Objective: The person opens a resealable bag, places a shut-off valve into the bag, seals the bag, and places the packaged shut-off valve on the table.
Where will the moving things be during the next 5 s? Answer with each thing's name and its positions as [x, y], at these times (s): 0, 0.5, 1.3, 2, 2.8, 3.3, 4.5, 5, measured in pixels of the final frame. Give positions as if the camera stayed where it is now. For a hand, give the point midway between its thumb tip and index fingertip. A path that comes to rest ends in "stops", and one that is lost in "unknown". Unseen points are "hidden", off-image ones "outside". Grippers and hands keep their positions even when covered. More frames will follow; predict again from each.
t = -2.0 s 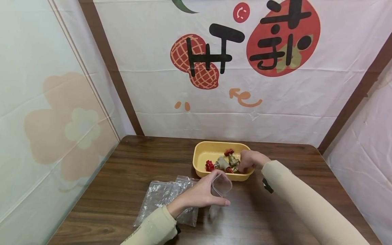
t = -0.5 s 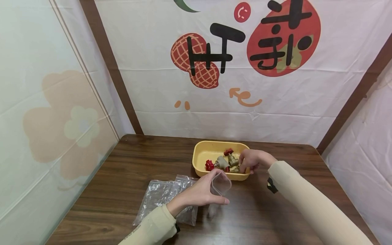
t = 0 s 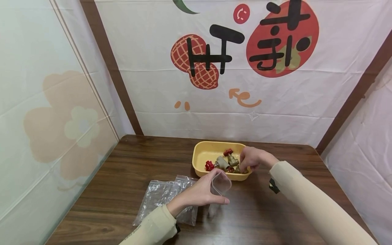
brass shut-off valve with red handwheel: [236, 169] [238, 168] [238, 166] [241, 162] [242, 158] [243, 158] [243, 159] [240, 165]
right hand: [235, 169] [235, 166] [235, 163] [236, 159] [238, 155] [241, 154] [240, 154] [235, 160]

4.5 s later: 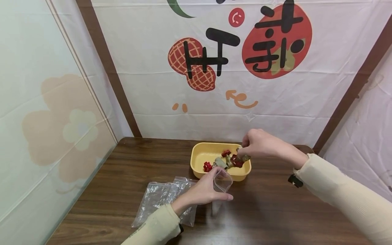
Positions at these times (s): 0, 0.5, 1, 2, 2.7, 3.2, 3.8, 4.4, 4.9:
brass shut-off valve with red handwheel: [240, 159] [236, 165] [231, 172] [226, 182] [225, 184] hidden hidden hidden hidden
small clear resealable bag: [220, 191] [222, 191] [222, 190] [221, 196] [220, 203] [219, 205] [217, 205] stops
right hand: [237, 154] [232, 160] [228, 165] [224, 173] [222, 178] [220, 180] [217, 182] [213, 182] [214, 185]

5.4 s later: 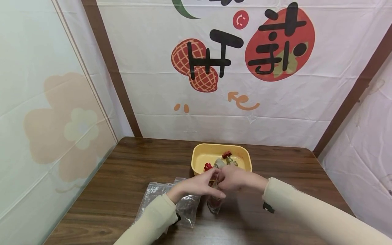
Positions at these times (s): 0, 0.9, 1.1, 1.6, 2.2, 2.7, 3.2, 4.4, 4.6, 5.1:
brass shut-off valve with red handwheel: [214, 201] [215, 197] [216, 197] [217, 198] [219, 199] [222, 199] stops
small clear resealable bag: [215, 199] [216, 193] [216, 193] [217, 193] [220, 194] stops
left hand: [215, 183] [207, 177] [205, 177] [206, 184] [208, 197] [207, 190] [204, 181] stops
right hand: [215, 187] [217, 192] [219, 191] [222, 188] [225, 188] [225, 184] [227, 184] [208, 181] stops

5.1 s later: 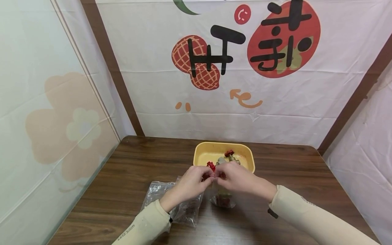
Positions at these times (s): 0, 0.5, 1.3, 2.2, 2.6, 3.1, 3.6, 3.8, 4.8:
right hand: [208, 179] [209, 180] [208, 180] [215, 180] [216, 180] [217, 181] [221, 181] [221, 182] [226, 182]

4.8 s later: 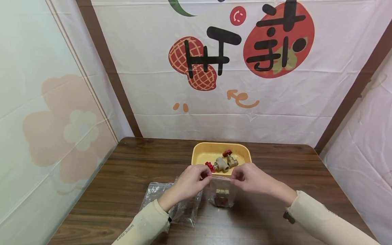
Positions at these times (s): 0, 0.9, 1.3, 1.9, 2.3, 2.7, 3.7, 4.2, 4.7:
right hand: [224, 182] [229, 183] [228, 183] [218, 180] [209, 180] [206, 179] [220, 182] [217, 183] [217, 184]

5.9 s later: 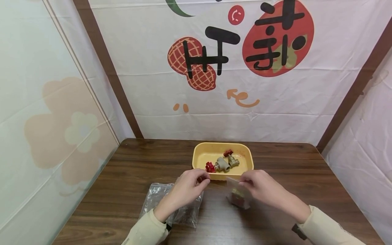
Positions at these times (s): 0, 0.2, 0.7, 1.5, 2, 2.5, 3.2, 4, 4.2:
brass shut-off valve with red handwheel: [238, 196] [241, 196] [249, 191] [264, 185] [273, 180] [282, 176] [290, 173] stops
small clear resealable bag: [239, 193] [242, 193] [250, 188] [265, 181] [274, 176] [283, 172] [292, 169] stops
right hand: [232, 184] [235, 183] [244, 178] [262, 172] [270, 167] [280, 163] [288, 160] stops

